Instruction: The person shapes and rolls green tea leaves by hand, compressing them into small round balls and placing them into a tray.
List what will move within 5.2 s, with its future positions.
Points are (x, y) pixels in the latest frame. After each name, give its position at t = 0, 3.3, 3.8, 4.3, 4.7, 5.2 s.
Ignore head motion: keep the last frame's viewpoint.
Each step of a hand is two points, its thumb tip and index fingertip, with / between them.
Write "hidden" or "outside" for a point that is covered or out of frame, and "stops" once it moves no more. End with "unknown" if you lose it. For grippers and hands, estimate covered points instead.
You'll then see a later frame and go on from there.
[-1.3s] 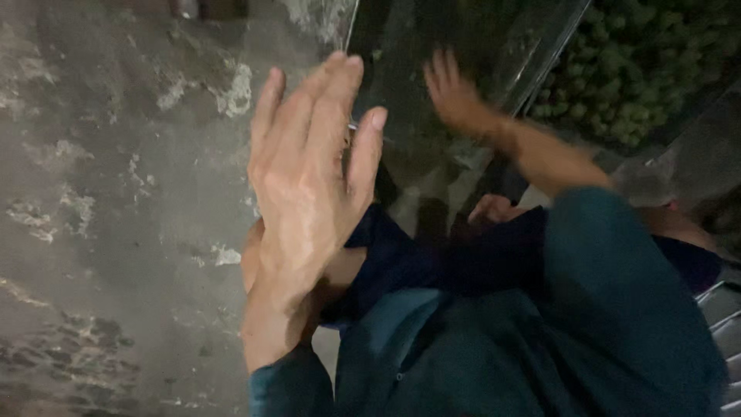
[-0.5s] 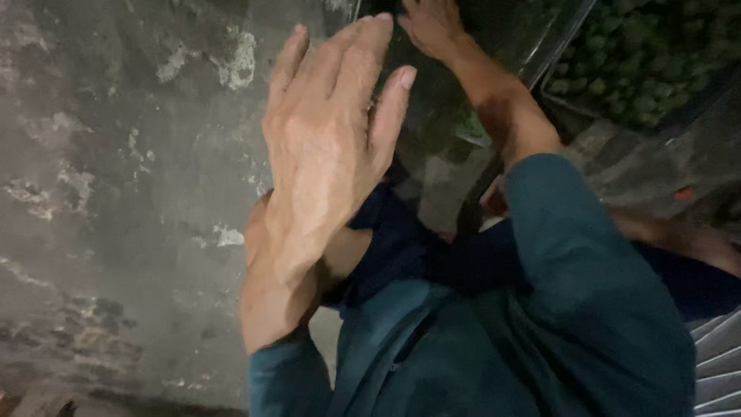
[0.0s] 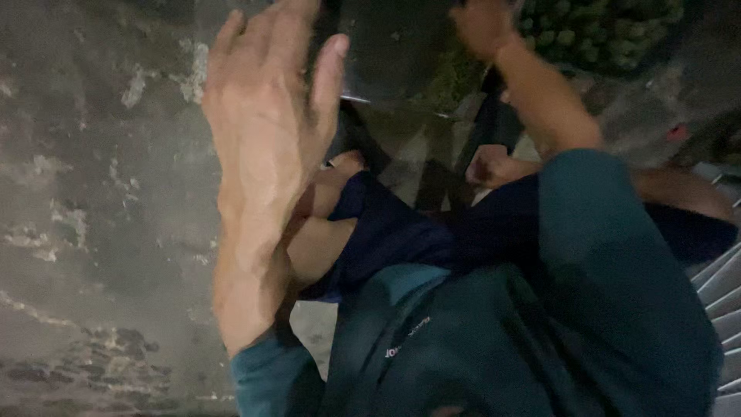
left hand: (333, 46)/outside outside outside outside outside outside
right hand: (465, 25)/(463, 14) outside outside outside outside unknown

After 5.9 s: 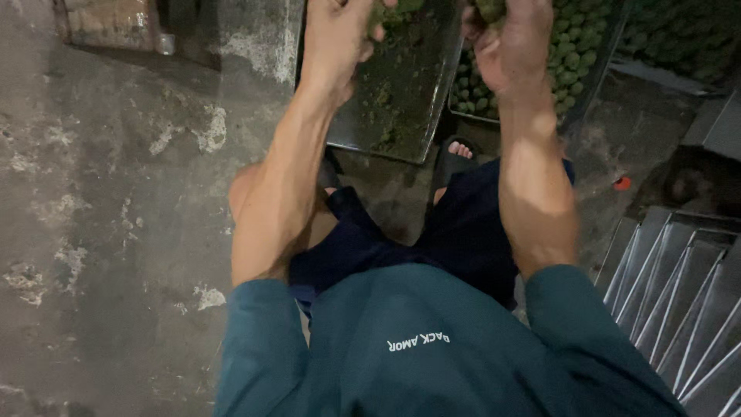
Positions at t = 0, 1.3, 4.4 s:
left hand: outside/(389, 2) outside outside/(365, 10)

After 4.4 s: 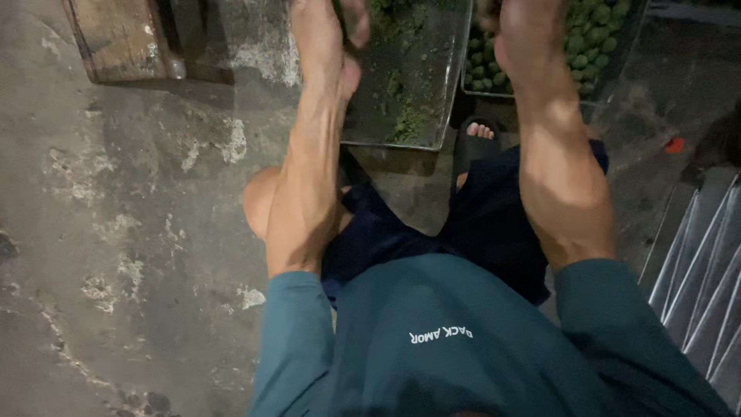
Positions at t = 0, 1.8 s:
green tea leaf ball: (344, 16) (324, 102)
left hand: outside/(341, 2) (281, 57)/(293, 65)
right hand: outside (367, 124)/(366, 97)

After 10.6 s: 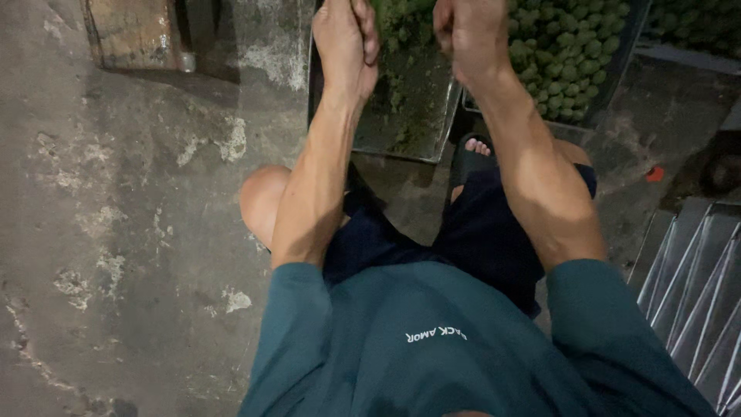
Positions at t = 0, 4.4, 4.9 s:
left hand: outside/(360, 4) (417, 68)/(416, 71) unknown

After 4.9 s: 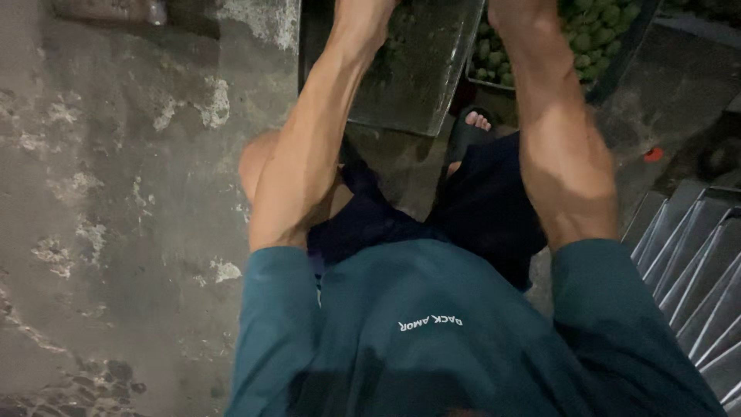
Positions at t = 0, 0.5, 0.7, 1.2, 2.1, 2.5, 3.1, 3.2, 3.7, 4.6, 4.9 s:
green tea leaf ball: hidden hidden hidden hidden (366, 40) (366, 40) outside outside outside outside outside
right hand: (437, 5)/(433, 2) (406, 30)/(402, 22) (396, 49)/(395, 34) (393, 111)/(386, 106) (444, 45)/(443, 52) (383, 47)/(384, 39) outside outside outside outside outside

